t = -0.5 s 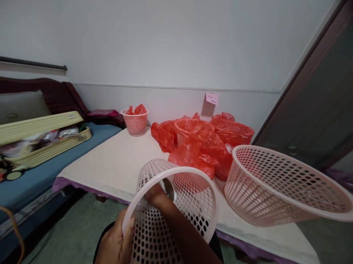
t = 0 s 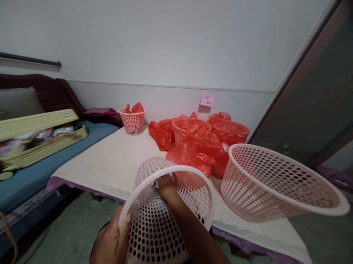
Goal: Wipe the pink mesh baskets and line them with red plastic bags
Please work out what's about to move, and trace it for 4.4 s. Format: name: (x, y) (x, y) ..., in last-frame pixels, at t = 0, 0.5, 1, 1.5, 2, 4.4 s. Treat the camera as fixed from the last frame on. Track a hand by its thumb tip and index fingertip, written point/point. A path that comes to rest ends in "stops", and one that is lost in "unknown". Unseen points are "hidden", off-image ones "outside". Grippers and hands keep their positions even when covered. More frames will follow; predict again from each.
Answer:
white and olive cleaning cloth: (163, 183) (159, 189) (161, 187) (150, 192) (164, 183) (148, 226)
left hand: (127, 217)/(131, 201) (128, 216)/(132, 202) (126, 218)/(131, 206) (124, 220)/(130, 210) (129, 219)/(133, 211) (124, 208)/(126, 198)
right hand: (160, 183)/(157, 178) (148, 200)/(146, 190) (152, 195)/(148, 185) (139, 196)/(137, 188) (157, 172)/(155, 165) (146, 261)/(142, 241)

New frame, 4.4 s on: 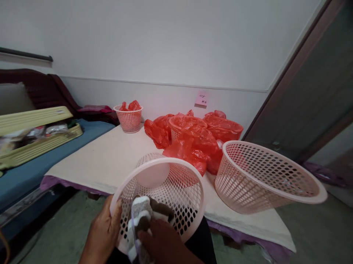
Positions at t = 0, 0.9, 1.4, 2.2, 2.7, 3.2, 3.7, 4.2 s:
pink mesh basket: (158, 199) (159, 199) (171, 206) (163, 204) (164, 186) (162, 202) (166, 209) (166, 206)
white and olive cleaning cloth: (145, 220) (134, 222) (158, 190) (160, 215) (143, 206) (170, 200) (161, 199) (167, 185)
left hand: (121, 203)/(123, 194) (116, 204)/(116, 198) (138, 210)/(141, 197) (131, 187)/(134, 180) (132, 211)/(128, 196) (127, 208)/(129, 194) (140, 220)/(142, 205) (139, 212)/(142, 197)
right hand: (143, 253)/(139, 234) (133, 244)/(133, 238) (159, 190)/(156, 187) (160, 244)/(160, 238) (132, 234)/(136, 209) (175, 208)/(171, 208) (152, 211)/(149, 201) (163, 186)/(163, 175)

